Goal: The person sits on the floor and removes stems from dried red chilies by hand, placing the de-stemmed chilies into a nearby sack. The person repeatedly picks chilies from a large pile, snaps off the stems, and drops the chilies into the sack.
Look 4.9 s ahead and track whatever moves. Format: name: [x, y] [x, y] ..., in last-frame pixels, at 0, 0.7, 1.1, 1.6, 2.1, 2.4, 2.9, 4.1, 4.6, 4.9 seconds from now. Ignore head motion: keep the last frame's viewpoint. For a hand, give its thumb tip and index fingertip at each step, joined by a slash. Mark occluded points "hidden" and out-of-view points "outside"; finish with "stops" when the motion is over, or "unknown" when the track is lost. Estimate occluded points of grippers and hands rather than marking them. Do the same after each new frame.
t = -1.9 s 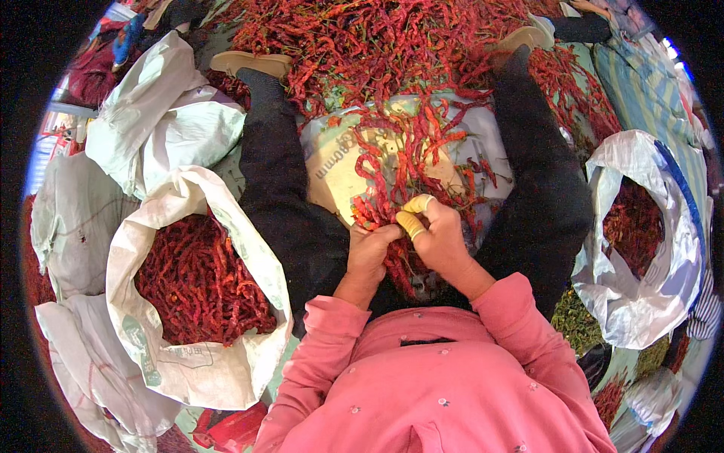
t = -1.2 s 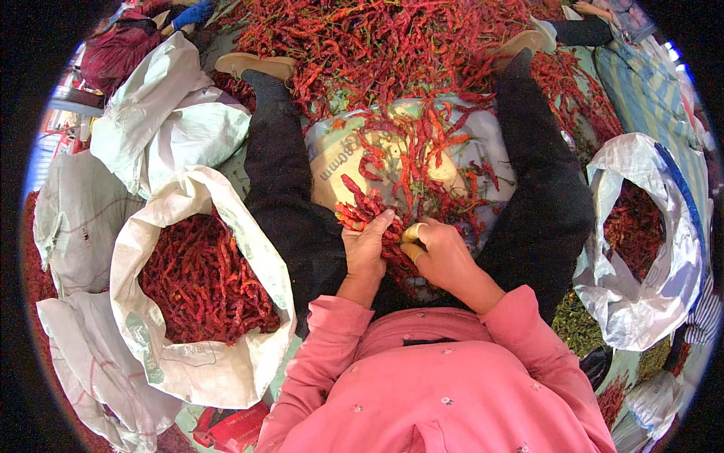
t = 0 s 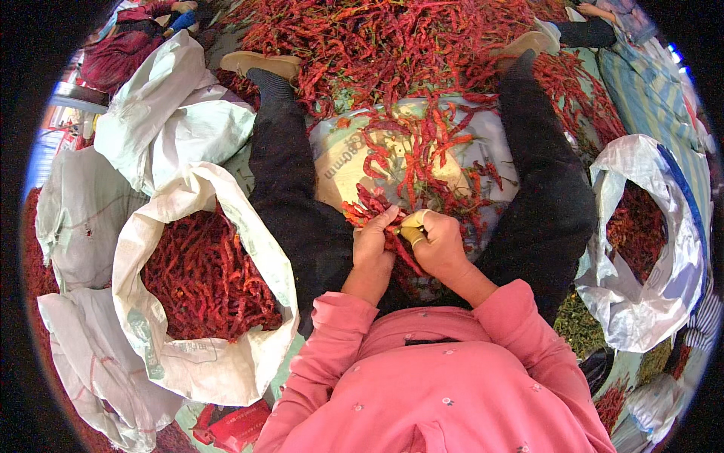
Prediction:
bunch of dried red chilies: [377, 215] [389, 216] [393, 226] [392, 228] [374, 231] [384, 233] [392, 246] [405, 220] [406, 264] [410, 260]
left hand: [391, 208]/[389, 204] [408, 224]/[403, 206] [412, 234]/[409, 218] [408, 234]/[408, 223] [370, 208]/[375, 207] [383, 208]/[386, 213] [401, 213]/[410, 216] [425, 223]/[422, 210] [415, 237]/[423, 237] [424, 225]/[425, 230]
right hand: [410, 228]/[409, 224] [427, 220]/[430, 216] [426, 236]/[427, 235] [418, 232]/[424, 239] [445, 215]/[442, 202] [410, 251]/[410, 244] [422, 258]/[423, 264] [418, 228]/[417, 223] [440, 278]/[437, 287] [454, 277]/[450, 287]

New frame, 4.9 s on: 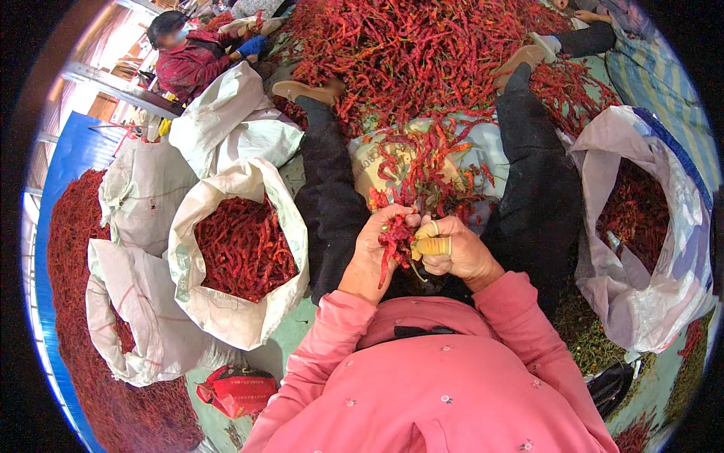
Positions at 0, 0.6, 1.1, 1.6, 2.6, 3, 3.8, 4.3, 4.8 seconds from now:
bunch of dried red chilies: [395, 236] [370, 227] [376, 231] [374, 234] [386, 235] [378, 234] [319, 223] [241, 269] [253, 272]
left hand: [406, 207]/[408, 211] [367, 199]/[367, 204] [370, 205]/[372, 206] [379, 206]/[380, 211] [385, 216]/[391, 217] [368, 215]/[372, 215] [306, 205]/[320, 199] [208, 272]/[227, 241] [216, 273]/[234, 244]
right hand: [422, 243]/[418, 252] [406, 240]/[403, 248] [407, 242]/[406, 252] [401, 250]/[397, 252] [412, 250]/[413, 253] [420, 260]/[421, 263] [325, 227]/[341, 223] [249, 232]/[254, 239] [257, 254]/[256, 247]

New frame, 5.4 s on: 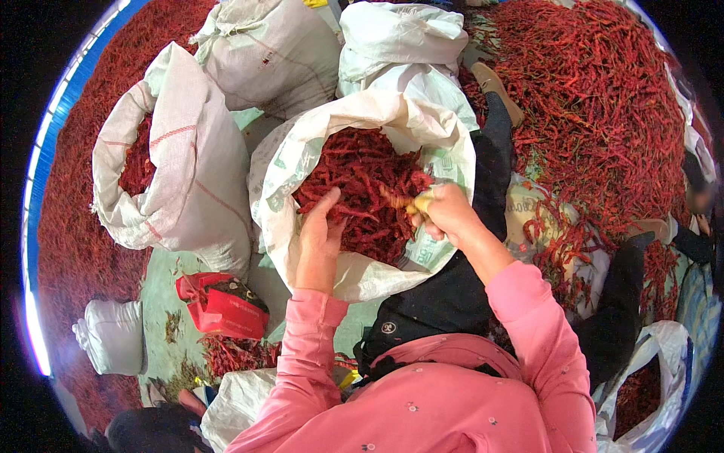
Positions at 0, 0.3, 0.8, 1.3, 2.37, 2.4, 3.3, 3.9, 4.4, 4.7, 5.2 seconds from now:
pale orange dried chili: [397, 199] [415, 258] [553, 296] [578, 316] hidden hidden hidden hidden hidden hidden hidden
small bunch of dried red chilies: hidden hidden hidden hidden [513, 308] [512, 310] [519, 295] [468, 276] [503, 284] [519, 302] [471, 270]
left hand: [332, 190]/[333, 184] [359, 234]/[356, 222] [393, 224]/[403, 204] [507, 293]/[507, 286] [507, 301]/[507, 294] [508, 301]/[509, 294] [520, 305]/[520, 308] [481, 275]/[473, 273] [516, 294]/[513, 300] [532, 306]/[528, 305] [478, 282]/[482, 275]
right hand: [418, 201]/[414, 211] [444, 256]/[442, 267] [566, 313]/[557, 308] [577, 346]/[575, 337] [516, 324]/[520, 322] [514, 324]/[518, 322] [514, 323]/[511, 322] [499, 318]/[506, 316] [507, 317]/[511, 315] [506, 319]/[503, 314] [523, 289]/[521, 288]

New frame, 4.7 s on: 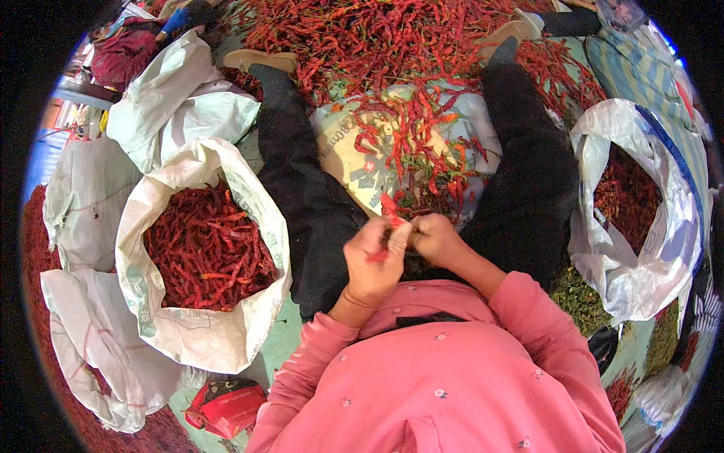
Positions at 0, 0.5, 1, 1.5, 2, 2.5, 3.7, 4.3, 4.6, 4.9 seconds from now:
small bunch of dried red chilies: [384, 230] [320, 239] [359, 214] [360, 228] [323, 221] [368, 212] [390, 202] [366, 205] [372, 208] [349, 209]
left hand: [402, 222]/[397, 224] [338, 242]/[333, 235] [388, 207]/[389, 205] [384, 210]/[375, 214] [339, 211]/[340, 215] [394, 212]/[391, 207] [409, 209]/[399, 183] [389, 206]/[381, 189] [384, 197]/[384, 186] [363, 198]/[356, 188]
right hand: [408, 242]/[404, 238] [401, 201]/[400, 201] [403, 223]/[398, 223] [419, 236]/[418, 236] [397, 247]/[396, 242] [405, 216]/[405, 200] [424, 223]/[424, 234] [405, 221]/[411, 223] [423, 225]/[415, 231] [388, 245]/[395, 249]

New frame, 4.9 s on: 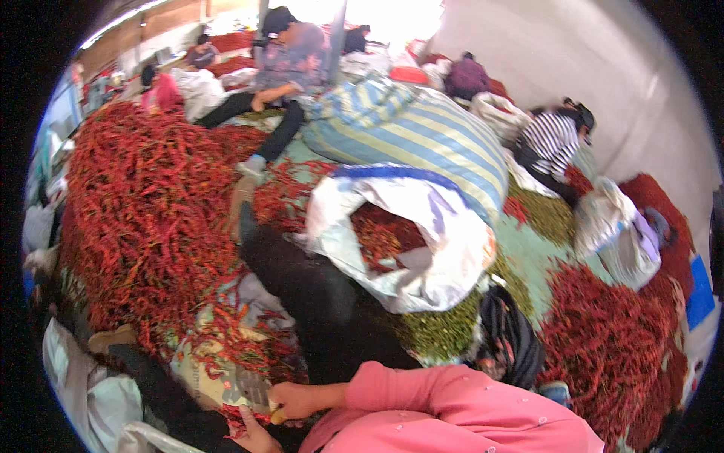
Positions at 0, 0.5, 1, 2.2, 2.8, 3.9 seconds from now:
small bunch of dried red chilies: [240, 419] [242, 418] [224, 424] hidden hidden hidden
few dried red chilies: hidden hidden hidden hidden [262, 389] [255, 422]
left hand: [239, 407]/[232, 403] [244, 405]/[245, 404] [229, 411]/[234, 415] [237, 432]/[230, 427] [270, 396]/[264, 393] [254, 411]/[249, 407]
right hand: [275, 423]/[283, 421] [277, 421]/[278, 418] [273, 428]/[276, 430] [290, 360]/[286, 360] [281, 396]/[281, 396] [272, 374]/[273, 371]

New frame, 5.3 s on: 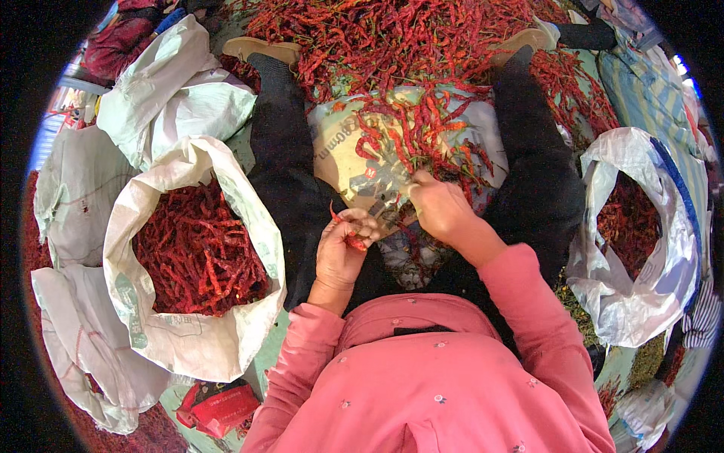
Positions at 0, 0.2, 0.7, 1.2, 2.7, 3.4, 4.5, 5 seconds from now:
few dried red chilies: [350, 234] [352, 240] [365, 221] [362, 233] [350, 240] [368, 234] [356, 225] [387, 202]
left hand: [358, 224]/[360, 213] [362, 228]/[359, 222] [369, 212]/[372, 215] [362, 212]/[373, 202] [351, 217]/[361, 216] [384, 233]/[386, 230] [368, 217]/[369, 211] [400, 199]/[405, 200]
right hand: [421, 203]/[417, 201] [421, 193]/[415, 187] [398, 224]/[395, 224] [405, 225]/[410, 221] [429, 231]/[432, 232] [426, 231]/[427, 239] [423, 187]/[430, 184] [407, 239]/[408, 229]

